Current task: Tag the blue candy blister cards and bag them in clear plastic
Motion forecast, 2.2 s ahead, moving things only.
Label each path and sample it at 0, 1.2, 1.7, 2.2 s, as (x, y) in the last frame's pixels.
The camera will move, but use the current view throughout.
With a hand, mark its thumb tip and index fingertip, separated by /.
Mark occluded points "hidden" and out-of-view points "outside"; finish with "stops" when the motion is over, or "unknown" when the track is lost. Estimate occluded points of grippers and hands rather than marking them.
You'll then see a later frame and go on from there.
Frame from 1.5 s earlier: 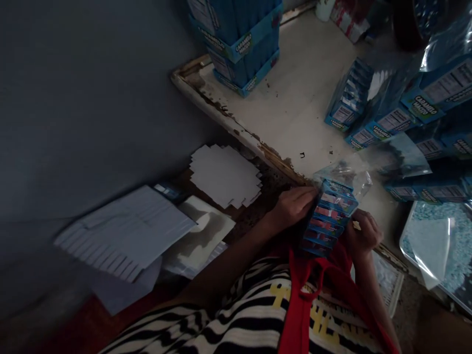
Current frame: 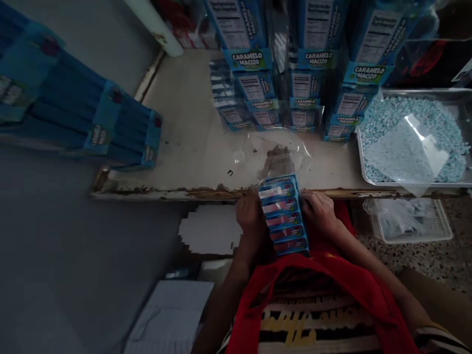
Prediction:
blue candy display box: (283, 214) (291, 215) (295, 184) (293, 184)
clear plastic bag: (277, 162) (291, 197) (293, 178) (293, 178)
right hand: (301, 201)/(298, 199) (314, 254)/(315, 227) (310, 221)/(308, 197) (311, 221)/(307, 201)

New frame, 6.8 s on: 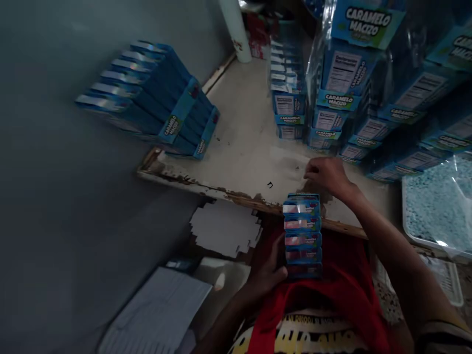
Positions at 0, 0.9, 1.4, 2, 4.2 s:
clear plastic bag: (294, 165) (291, 170) (296, 172) (301, 174) (285, 168)
right hand: (309, 174)/(309, 176) (312, 193)/(306, 196) (320, 194)/(316, 197) (323, 193)/(319, 196) (326, 239)/(318, 237)

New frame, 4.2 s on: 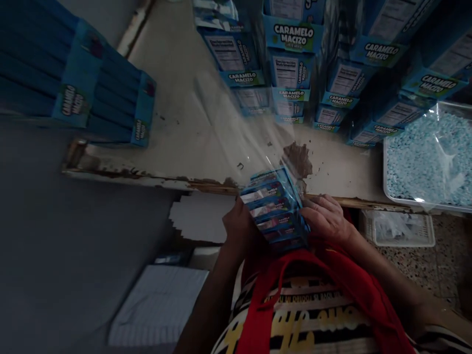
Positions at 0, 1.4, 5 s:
blue candy display box: (275, 209) (301, 193) outside
clear plastic bag: (251, 143) (302, 186) outside
left hand: (267, 209)/(260, 208) (292, 231)/(283, 211) unknown
right hand: (305, 214)/(296, 214) (311, 236)/(318, 209) (430, 190)/(429, 182)

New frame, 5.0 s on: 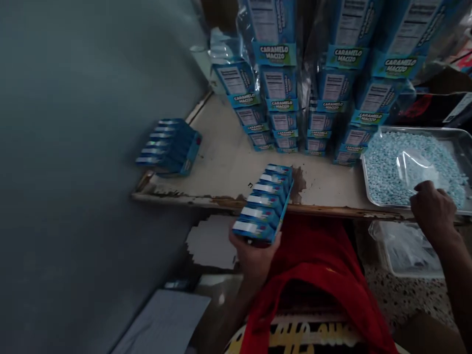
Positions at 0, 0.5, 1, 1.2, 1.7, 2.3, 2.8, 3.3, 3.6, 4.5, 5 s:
blue candy display box: hidden (275, 212) (282, 220) (282, 220) (282, 220) (282, 220) (282, 220) (277, 217) (275, 216) (277, 218) (296, 227)
clear plastic bag: (413, 172) (370, 160) (283, 162) (269, 172) (279, 166) (282, 171) (268, 165) (257, 152) (256, 147) (259, 159) (297, 188)
right hand: (415, 196)/(413, 188) (357, 179)/(375, 192) (287, 183)/(289, 178) (284, 186)/(287, 181) (285, 185)/(285, 182) (297, 185)/(296, 188) (295, 182)/(294, 186) (290, 183)/(285, 185) (288, 188)/(283, 187) (296, 205)/(286, 209) (323, 240)/(316, 248)

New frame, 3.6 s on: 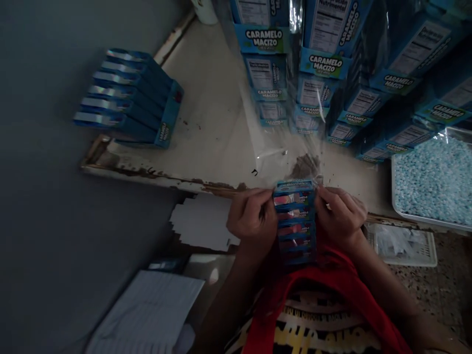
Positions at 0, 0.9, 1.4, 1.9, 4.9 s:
blue candy display box: (296, 223) (293, 222) (311, 231) (311, 227) outside
clear plastic bag: (286, 133) (284, 150) (329, 194) (329, 227) hidden
left hand: (266, 194)/(272, 195) (277, 215)/(276, 215) (292, 238)/(297, 237) unknown
right hand: (318, 193)/(313, 192) (320, 212)/(309, 217) (344, 250)/(335, 258) (332, 272)/(333, 256) (361, 218)/(358, 205)

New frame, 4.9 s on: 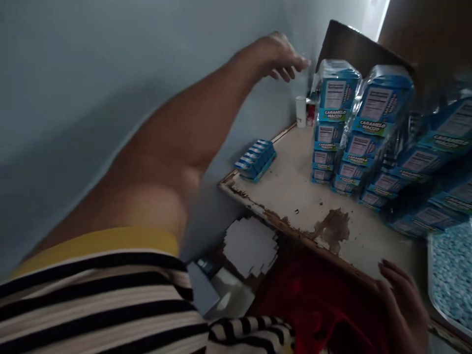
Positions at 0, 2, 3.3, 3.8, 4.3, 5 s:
blue candy display box: (256, 159) (256, 159) (256, 159) (256, 159) (328, 211) (319, 270)
clear plastic bag: hidden hidden (233, 332) (361, 339) outside (332, 205)

